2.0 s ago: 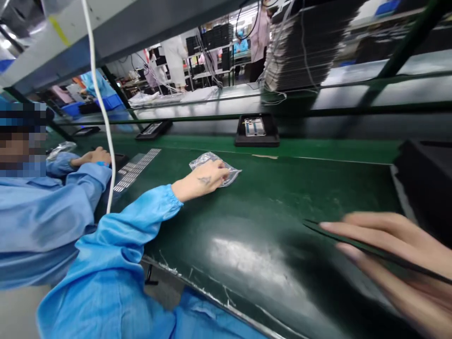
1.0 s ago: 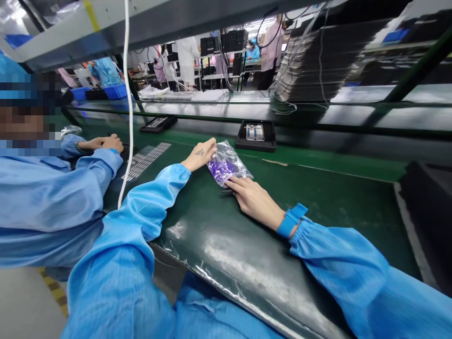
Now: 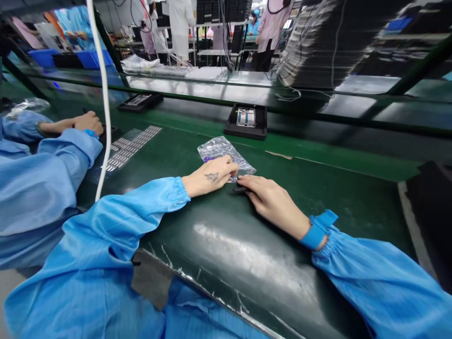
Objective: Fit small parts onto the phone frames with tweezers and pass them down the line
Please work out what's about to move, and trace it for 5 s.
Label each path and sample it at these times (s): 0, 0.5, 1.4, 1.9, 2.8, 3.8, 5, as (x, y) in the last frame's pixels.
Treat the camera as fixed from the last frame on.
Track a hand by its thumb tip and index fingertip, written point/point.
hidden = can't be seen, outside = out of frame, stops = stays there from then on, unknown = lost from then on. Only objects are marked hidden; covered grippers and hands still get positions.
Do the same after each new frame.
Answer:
black tweezers: (242, 189) (293, 226) (358, 311) (386, 238) (349, 235) (340, 234) outside
left hand: (228, 173)/(234, 177) (229, 175)/(232, 180) (243, 178)/(239, 184) (304, 226)/(297, 226) (285, 216)/(287, 217) (284, 229)/(295, 232) (325, 167)/(332, 164)
right hand: (251, 191)/(235, 184) (295, 226)/(273, 208) (368, 307)/(334, 280) (379, 227)/(351, 222) (339, 227)/(322, 219) (325, 227)/(313, 226) outside

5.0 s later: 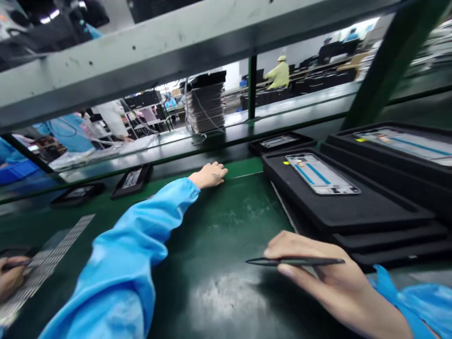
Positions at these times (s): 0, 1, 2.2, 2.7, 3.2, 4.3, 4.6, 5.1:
black tweezers: (295, 262) (320, 218) (210, 215) (210, 218) stops
black foam tray: (279, 144) (206, 192) (210, 294) stops
silver phone frame with blue strips: (278, 141) (202, 187) (197, 283) stops
left hand: (222, 181)/(225, 177) (208, 214)/(212, 214) outside outside outside outside outside outside
right hand: (277, 263)/(268, 263) (303, 214)/(294, 216) (201, 221)/(203, 223) (200, 224)/(205, 227) (202, 228)/(205, 232) (203, 228)/(205, 226) stops

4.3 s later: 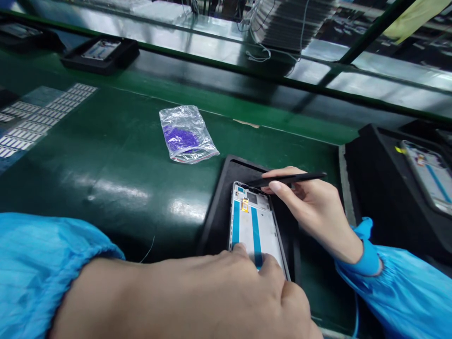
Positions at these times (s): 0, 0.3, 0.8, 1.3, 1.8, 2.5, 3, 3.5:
black tweezers: (285, 180) (287, 178) (287, 178) (286, 181) (284, 182) (285, 179) (376, 192) outside
black foam tray: (251, 243) (251, 243) (251, 243) (251, 243) (251, 243) (251, 243) (255, 249) (266, 186)
silver phone frame with blue strips: (256, 236) (255, 236) (256, 238) (256, 238) (255, 240) (255, 240) (245, 224) (264, 174)
left hand: outside/(276, 326) outside/(277, 326) outside/(272, 326) (290, 335)/(269, 324) (280, 329)/(266, 325) (286, 333)/(263, 324) (248, 292)/(236, 282) (253, 225)/(245, 220)
right hand: (268, 182)/(263, 178) (270, 179)/(266, 177) (271, 180)/(266, 177) (270, 182)/(262, 179) (270, 184)/(262, 180) (272, 180)/(265, 181) (347, 187)/(329, 179) outside/(407, 210)

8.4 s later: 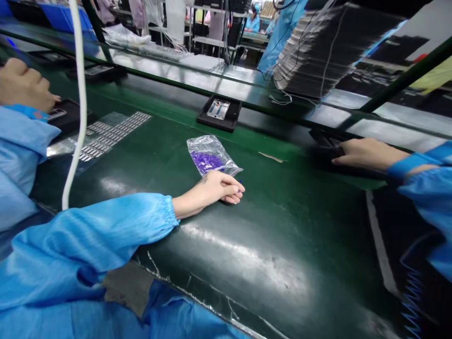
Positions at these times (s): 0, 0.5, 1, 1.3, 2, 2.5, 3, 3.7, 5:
black tweezers: (333, 147) (350, 171) (402, 245) (330, 221) (314, 219) (343, 205) (326, 208) (320, 212) (325, 211)
black foam tray: (343, 155) (322, 199) (286, 273) stops
silver phone frame with blue strips: hidden hidden (285, 254) (285, 254) (285, 254) (285, 253) (298, 259) (301, 261) (302, 261)
left hand: (241, 189)/(245, 190) (250, 186)/(247, 184) (269, 220)/(268, 215) (266, 216)/(264, 211) (267, 216)/(264, 211) (270, 294)/(266, 276) (286, 290)/(276, 290) (289, 292)/(281, 289) (290, 290)/(281, 288)

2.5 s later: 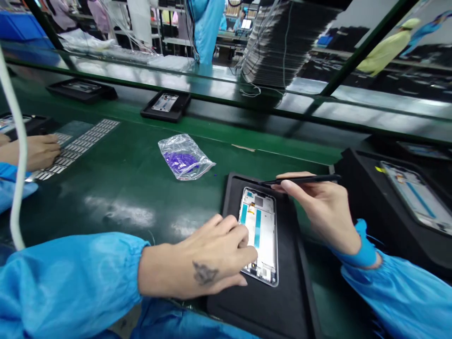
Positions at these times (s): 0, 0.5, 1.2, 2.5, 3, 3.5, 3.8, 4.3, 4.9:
black tweezers: (300, 180) (288, 185) (285, 190) (288, 188) (287, 187) (286, 186) (286, 185) (290, 187) (290, 187)
silver phone frame with blue strips: (258, 234) (267, 237) (269, 238) (269, 239) (268, 239) (268, 239) (267, 239) (266, 239) (261, 240)
left hand: (246, 276)/(241, 260) (256, 269)/(249, 270) (256, 270)/(252, 269) (256, 267)/(251, 268) (256, 269)/(252, 268) (254, 268)/(250, 270) (252, 266)/(252, 269) (250, 267)/(250, 270) (251, 273)/(246, 271)
right hand: (280, 180)/(278, 179) (274, 187)/(268, 185) (271, 190)/(266, 188) (273, 191)/(269, 186) stops

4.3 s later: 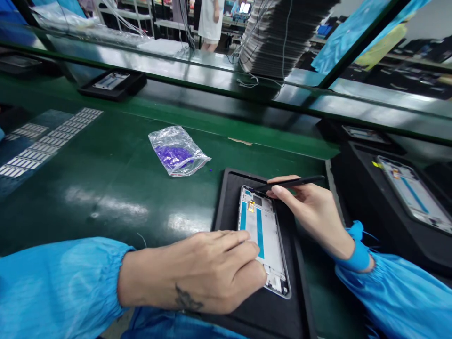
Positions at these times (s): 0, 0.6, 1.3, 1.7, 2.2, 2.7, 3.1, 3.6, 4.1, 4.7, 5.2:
black tweezers: (288, 183) (289, 183) (286, 180) (283, 180) (286, 184) (281, 199) (285, 190) (284, 186) (286, 184) (285, 189) (286, 188)
right hand: (272, 186)/(268, 183) (271, 186)/(267, 183) (271, 182)/(267, 182) (270, 183)/(266, 182) (271, 186)/(267, 185) (268, 200)/(263, 190) (269, 192)/(264, 186) (270, 189)/(265, 183) (271, 187)/(265, 183) (269, 190)/(264, 185) (271, 189)/(267, 186)

